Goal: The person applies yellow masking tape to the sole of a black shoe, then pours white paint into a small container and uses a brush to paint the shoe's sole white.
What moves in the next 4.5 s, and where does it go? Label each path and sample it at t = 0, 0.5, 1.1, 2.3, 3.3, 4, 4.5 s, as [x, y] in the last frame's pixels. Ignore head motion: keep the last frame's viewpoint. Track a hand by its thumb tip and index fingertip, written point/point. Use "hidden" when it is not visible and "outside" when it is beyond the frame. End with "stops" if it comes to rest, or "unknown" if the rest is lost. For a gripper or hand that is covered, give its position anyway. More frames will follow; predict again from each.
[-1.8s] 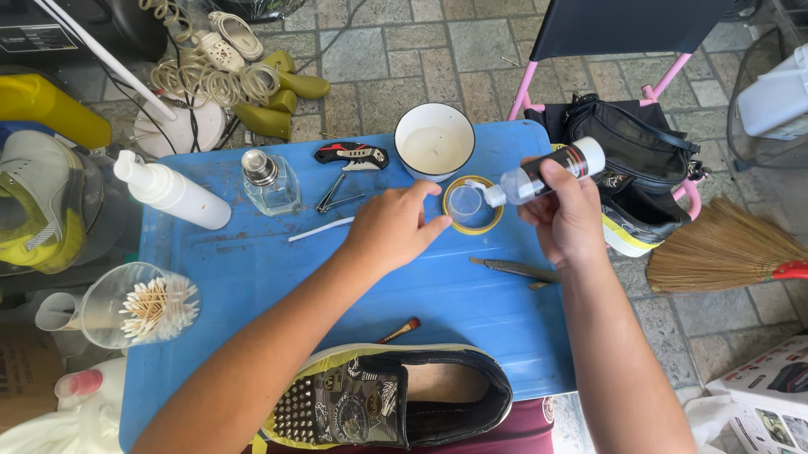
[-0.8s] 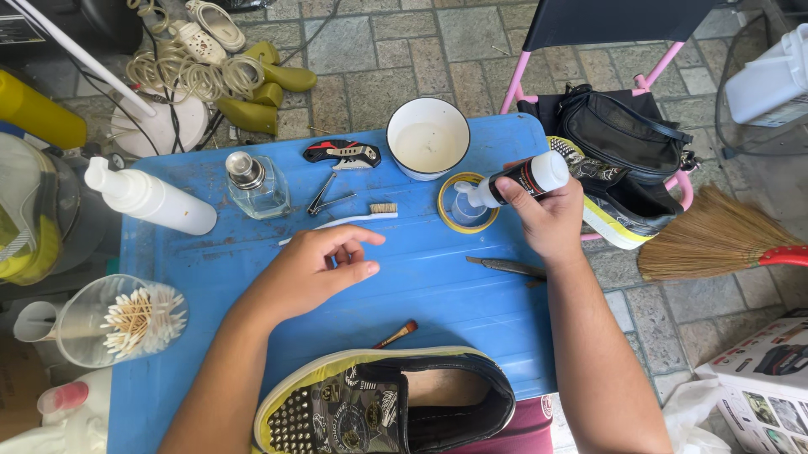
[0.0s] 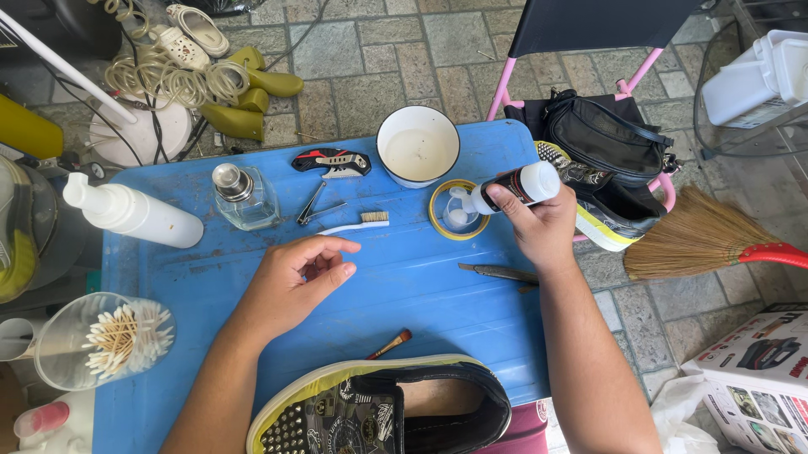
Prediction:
left hand: [351, 270]/[355, 252] [349, 270]/[352, 252] [348, 270]/[353, 251] [346, 271]/[352, 253] [346, 271]/[350, 253] [514, 217]/[505, 175] [503, 216]/[507, 171]
right hand: [492, 191]/[498, 187] [490, 190]/[498, 192] [489, 190]/[499, 192] [490, 195]/[500, 186] [491, 221]/[514, 190] [509, 216]/[523, 190] [501, 197]/[511, 178]

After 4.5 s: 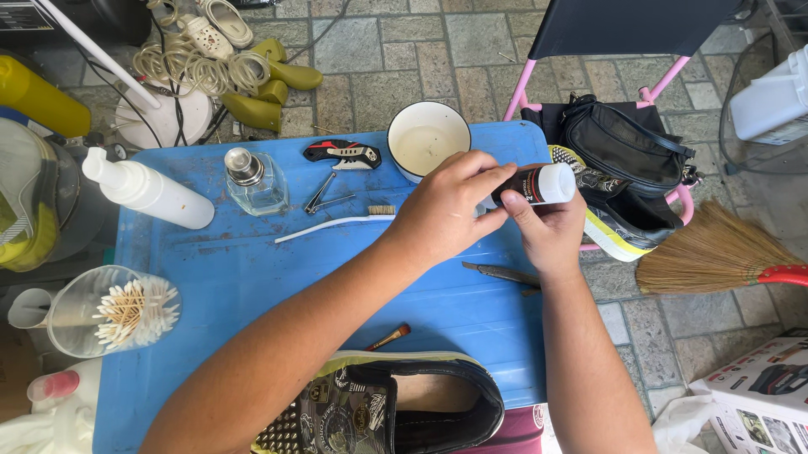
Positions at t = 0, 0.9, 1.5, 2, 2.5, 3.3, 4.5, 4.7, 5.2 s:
left hand: [507, 214]/[514, 168] [334, 297]/[315, 270] [328, 291]/[308, 281] stops
right hand: [507, 195]/[519, 177] [506, 186]/[513, 183] [505, 187]/[513, 183] [505, 189]/[514, 185] [508, 191]/[517, 189] [505, 189]/[516, 188] [509, 187]/[518, 193] [509, 186]/[518, 191] [510, 189]/[521, 187]

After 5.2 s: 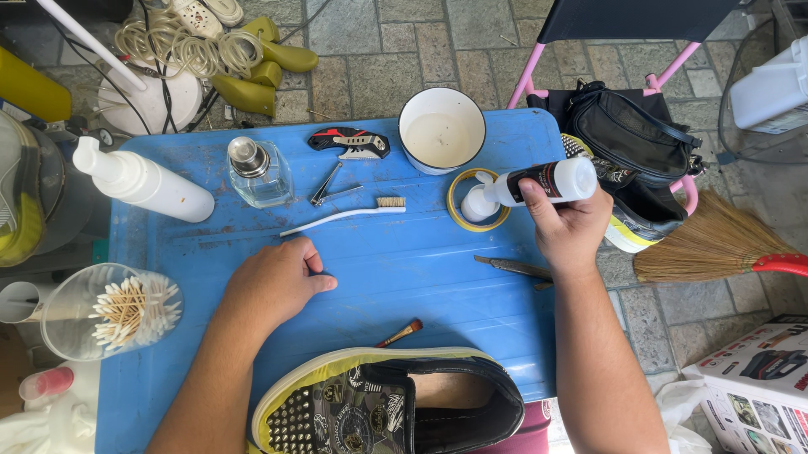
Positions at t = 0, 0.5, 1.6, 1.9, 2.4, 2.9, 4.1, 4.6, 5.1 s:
white paint bottle with black label: [543, 183] [542, 183] [550, 178] [562, 197] [488, 296] [392, 299] [390, 291] [220, 269] [182, 265]
left hand: [332, 287]/[312, 276] [332, 287]/[312, 276] [330, 288]/[316, 276] [340, 291]/[331, 276] [452, 305]/[454, 254] [392, 304]/[394, 264] [311, 322]/[280, 265] [176, 369]/[159, 350] [181, 411]/[157, 381]
right hand: [524, 183]/[534, 181] [522, 182]/[534, 179] [541, 178]/[543, 187] [589, 186]/[557, 202] [504, 299]/[480, 279] [427, 308]/[437, 250] [409, 308]/[406, 267] [260, 282]/[246, 247] [259, 272]/[244, 218]

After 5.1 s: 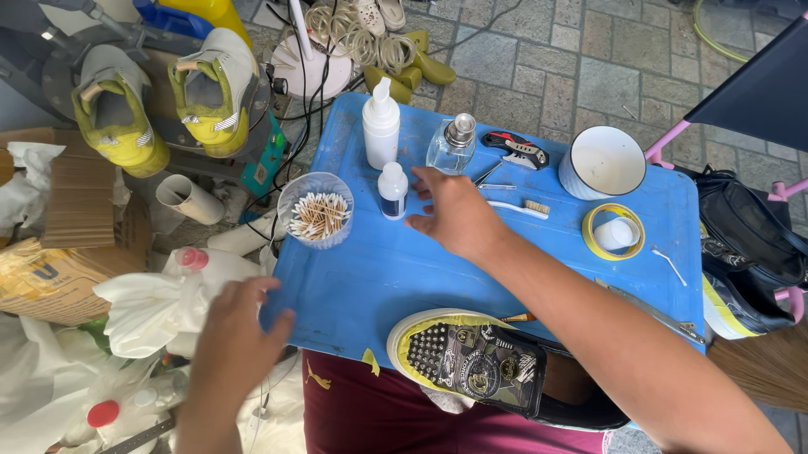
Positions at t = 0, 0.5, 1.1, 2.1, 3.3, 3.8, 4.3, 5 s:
black studded shoe with yellow tape: [511, 370] [511, 370] [511, 370] [472, 352] [431, 325] [428, 299] [447, 293] [473, 297]
red-handled paintbrush: [516, 318] [516, 318] [507, 315] [590, 316] [720, 317] [724, 330] [744, 352] [799, 350]
left hand: [298, 322]/[283, 290] [350, 372]/[341, 358] [412, 370]/[412, 313] [455, 382]/[500, 313] [432, 437]/[431, 425] [369, 359]/[395, 350] [437, 355]/[420, 330] [462, 308]/[462, 284]
right hand: [409, 224]/[413, 174] [677, 304]/[678, 290] [510, 334]/[496, 317] [620, 337]/[628, 329] [695, 336]/[699, 313] [747, 331]/[727, 326] [738, 369]/[718, 355] outside

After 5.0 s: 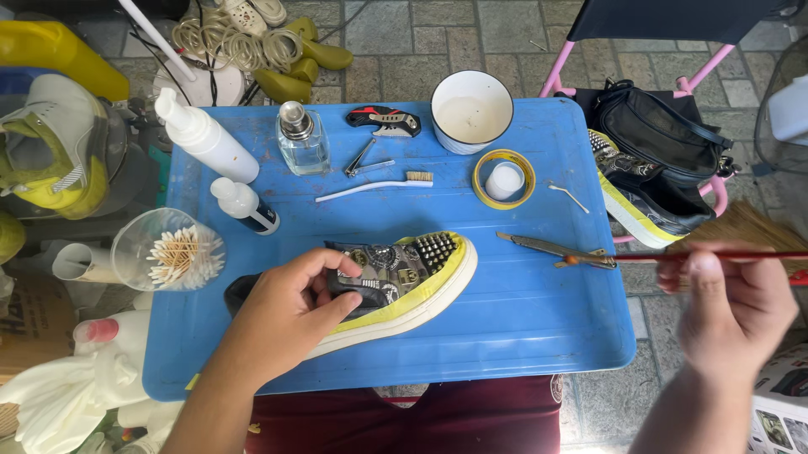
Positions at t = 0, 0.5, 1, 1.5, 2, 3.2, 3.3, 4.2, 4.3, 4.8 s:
red-handled paintbrush: [682, 256] [637, 188] [585, 167] [605, 169] [564, 248] [570, 274] [564, 277] [565, 303] [577, 285] [572, 308]
left hand: [357, 304]/[353, 280] [353, 271]/[353, 263] [351, 268]/[357, 263] [342, 253]/[352, 251] [340, 251]/[351, 250] [342, 255]/[353, 254] [341, 256]/[352, 253] [342, 255]/[353, 255] [341, 255]/[352, 252] [337, 251]/[349, 248]
right hand: [703, 259]/[695, 257] [628, 182]/[617, 179] [568, 165]/[570, 164] [625, 162]/[606, 166] [586, 244]/[570, 239] [572, 273]/[564, 261] [570, 277]/[560, 266] [571, 302]/[559, 289] [584, 290]/[577, 280] [564, 304]/[569, 296]

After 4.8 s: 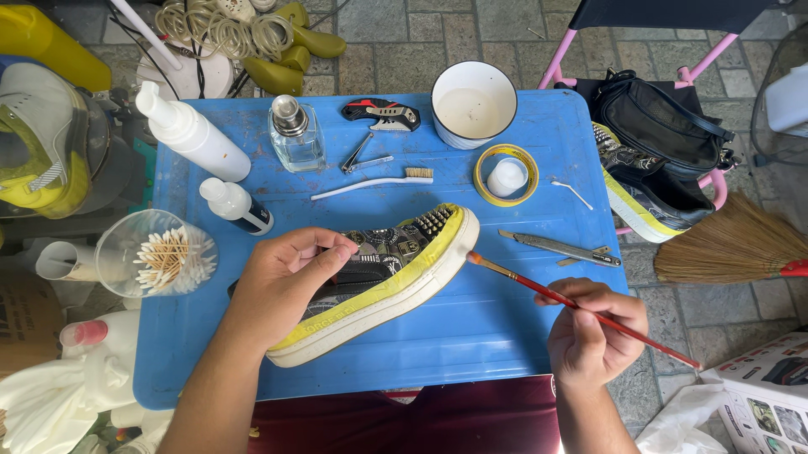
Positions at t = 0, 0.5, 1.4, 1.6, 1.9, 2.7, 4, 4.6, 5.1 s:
red-handled paintbrush: [585, 311] [634, 227] [620, 196] [595, 228] [586, 262] [584, 239] [522, 359] [547, 356] [560, 330]
right hand: [576, 308]/[581, 299] [626, 221]/[624, 225] [636, 187]/[630, 191] [617, 221]/[607, 225] [590, 261]/[591, 254] [589, 235]/[585, 230] [523, 371]/[527, 366] [545, 351]/[557, 343] [558, 327]/[569, 319]

